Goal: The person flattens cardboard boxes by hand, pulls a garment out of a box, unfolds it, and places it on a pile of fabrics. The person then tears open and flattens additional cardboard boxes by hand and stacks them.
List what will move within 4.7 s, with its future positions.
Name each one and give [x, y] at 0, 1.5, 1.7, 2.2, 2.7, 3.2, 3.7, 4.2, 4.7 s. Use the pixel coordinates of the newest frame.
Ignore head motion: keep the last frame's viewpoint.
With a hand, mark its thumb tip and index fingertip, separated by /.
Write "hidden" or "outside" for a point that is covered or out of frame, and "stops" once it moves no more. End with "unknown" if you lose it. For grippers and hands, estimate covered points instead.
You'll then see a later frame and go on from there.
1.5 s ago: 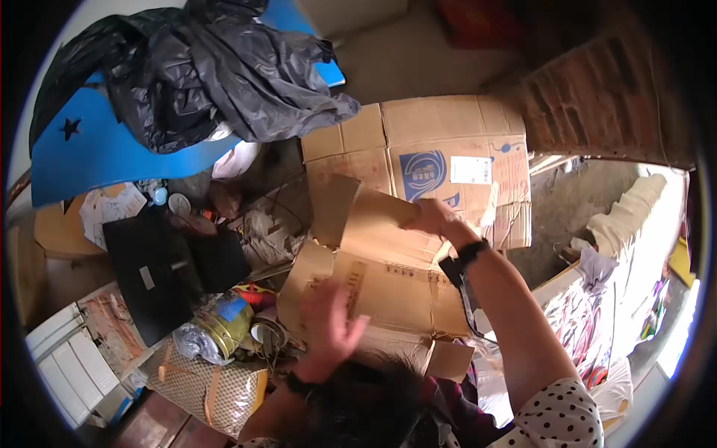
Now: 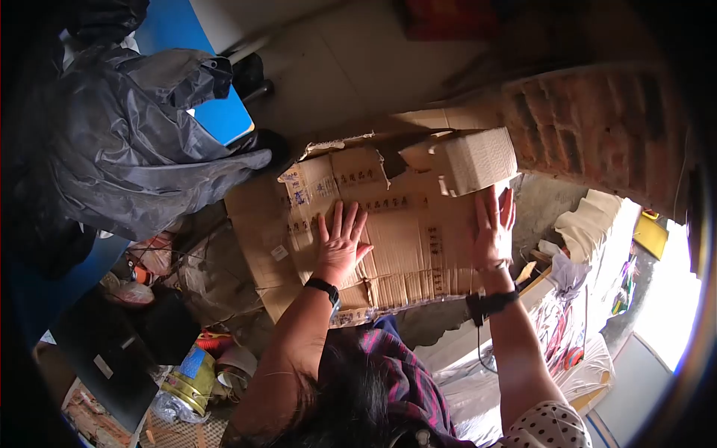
torn cardboard box with printed tape: [387, 230] [421, 256] [413, 269] [384, 305] [401, 303] [431, 322] [447, 311] [452, 289] [467, 277]
left hand: [371, 246]/[363, 210] [529, 310]/[533, 291] [531, 311]/[532, 296] [501, 319]/[479, 328] [464, 289]/[490, 241] [497, 306]/[505, 265] [501, 278]/[502, 253] [489, 278]/[486, 276] [497, 264]/[494, 260]
right hand: [473, 218]/[481, 193] [511, 236]/[506, 230] [495, 278]/[493, 268] [506, 304]/[532, 268] [452, 360]/[452, 343] [456, 388]/[463, 369] [495, 366]/[498, 354] [456, 375]/[457, 366] [457, 370]/[456, 363]

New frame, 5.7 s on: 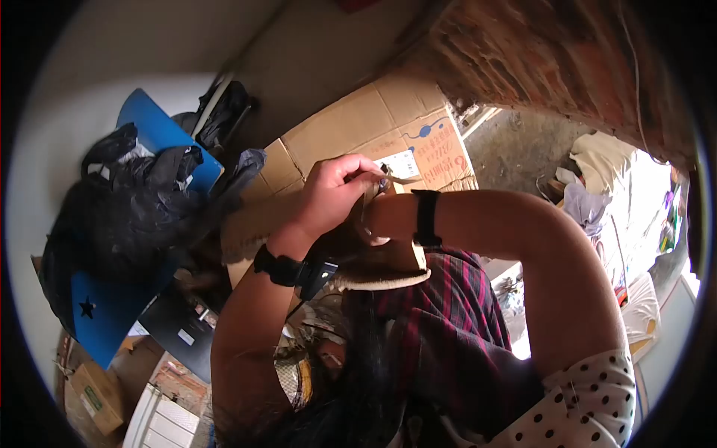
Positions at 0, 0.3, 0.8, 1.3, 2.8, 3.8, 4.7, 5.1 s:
torn cardboard box with printed tape: [325, 230] [305, 243] [291, 235] [276, 242] [288, 248] [265, 250] [322, 167] [341, 171]
left hand: [372, 172]/[377, 170] [330, 152]/[326, 157] [232, 254]/[224, 263] [260, 255]/[251, 265] [307, 299]/[300, 302] [264, 286]/[213, 268] [303, 201]/[278, 187] [294, 190]/[278, 176]
right hand: [379, 236]/[376, 229] [343, 255]/[357, 231] [359, 245]/[375, 227] [487, 166]/[503, 163] [205, 159]/[204, 146] [238, 222]/[236, 208] [345, 150]/[327, 113] [366, 120]/[354, 96]

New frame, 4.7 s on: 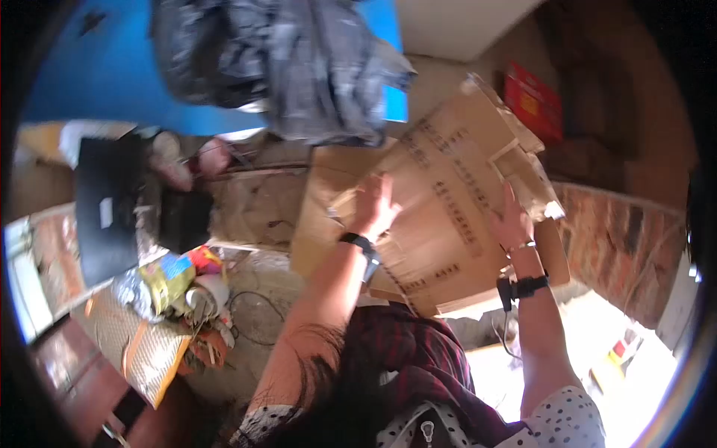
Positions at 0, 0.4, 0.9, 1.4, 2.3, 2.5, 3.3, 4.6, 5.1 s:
torn cardboard box with printed tape: [454, 202] [443, 216] [416, 223] [414, 216] [413, 218] [418, 208] [420, 221] stops
left hand: [398, 208]/[390, 178] [389, 192]/[379, 167] [338, 254]/[326, 247] [343, 240]/[335, 238] [349, 239]/[336, 233] [331, 237]/[315, 219] [136, 319]/[132, 314] unknown
right hand: [494, 209]/[507, 180] [496, 200]/[498, 179] [419, 212]/[417, 189] [445, 239]/[452, 218] [447, 251]/[452, 230] [445, 261]/[450, 245] [466, 322]/[466, 319] unknown

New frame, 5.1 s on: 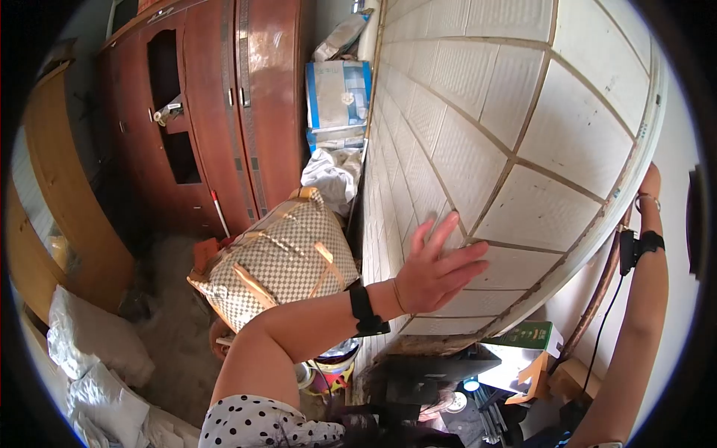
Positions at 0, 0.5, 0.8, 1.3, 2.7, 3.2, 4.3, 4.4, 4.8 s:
small cardboard box with green label: hidden [666, 227] [667, 325] hidden outside outside outside outside outside
left hand: [462, 276]/[482, 265] [463, 278]/[484, 264] [461, 277]/[482, 263] [443, 294]/[464, 283] outside outside outside outside outside

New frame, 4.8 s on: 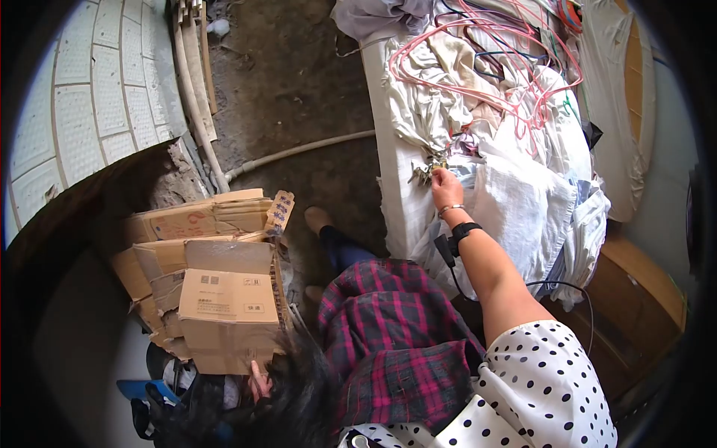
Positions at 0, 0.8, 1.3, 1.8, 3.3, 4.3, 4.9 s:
small cardboard box with green label: [231, 314] [231, 314] [223, 356] [231, 368] [240, 360] stops
bunch of keys: [429, 170] [354, 223] hidden hidden hidden [232, 378] [236, 379]
left hand: [252, 360]/[260, 364] [253, 358]/[251, 358] [250, 361]/[248, 374] [248, 368]/[243, 374] [249, 362]/[243, 360] stops
right hand: [433, 173]/[435, 169] [356, 200]/[362, 212] [237, 373]/[237, 368] [227, 369]/[225, 363] [222, 332]/[222, 321] [227, 362]/[220, 357] [228, 360]/[221, 356]

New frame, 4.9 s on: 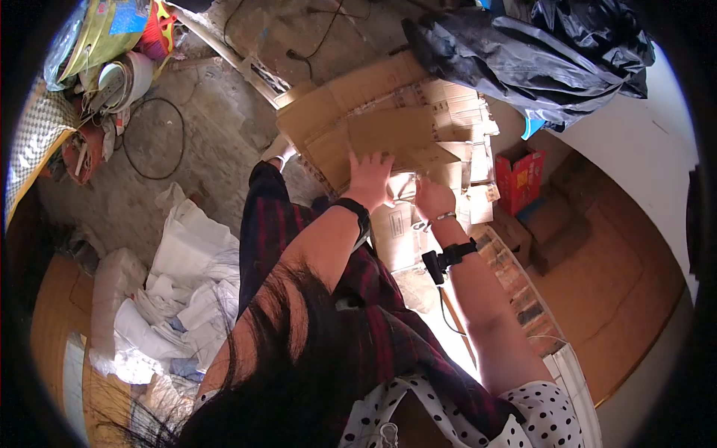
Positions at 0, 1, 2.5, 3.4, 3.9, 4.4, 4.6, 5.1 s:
small cardboard box with green label: [398, 177] [402, 190] [416, 235] [433, 238] [428, 236] [423, 251] [419, 248] [417, 240]
bunch of keys: [414, 181] hidden [270, 292] [313, 321] stops
left hand: [391, 204]/[390, 154] [390, 202]/[393, 152] [385, 241]/[426, 232] [420, 245]/[441, 242] [427, 233]/[448, 245] [420, 243]/[450, 257] [420, 243]/[442, 252] [424, 234]/[436, 240]
right hand: [415, 181]/[423, 188] [424, 272]/[423, 273] [276, 294]/[275, 291] [413, 247]/[427, 241] [413, 251]/[413, 249] [372, 284]/[379, 278] [363, 284]/[376, 274] [375, 273]/[383, 265]

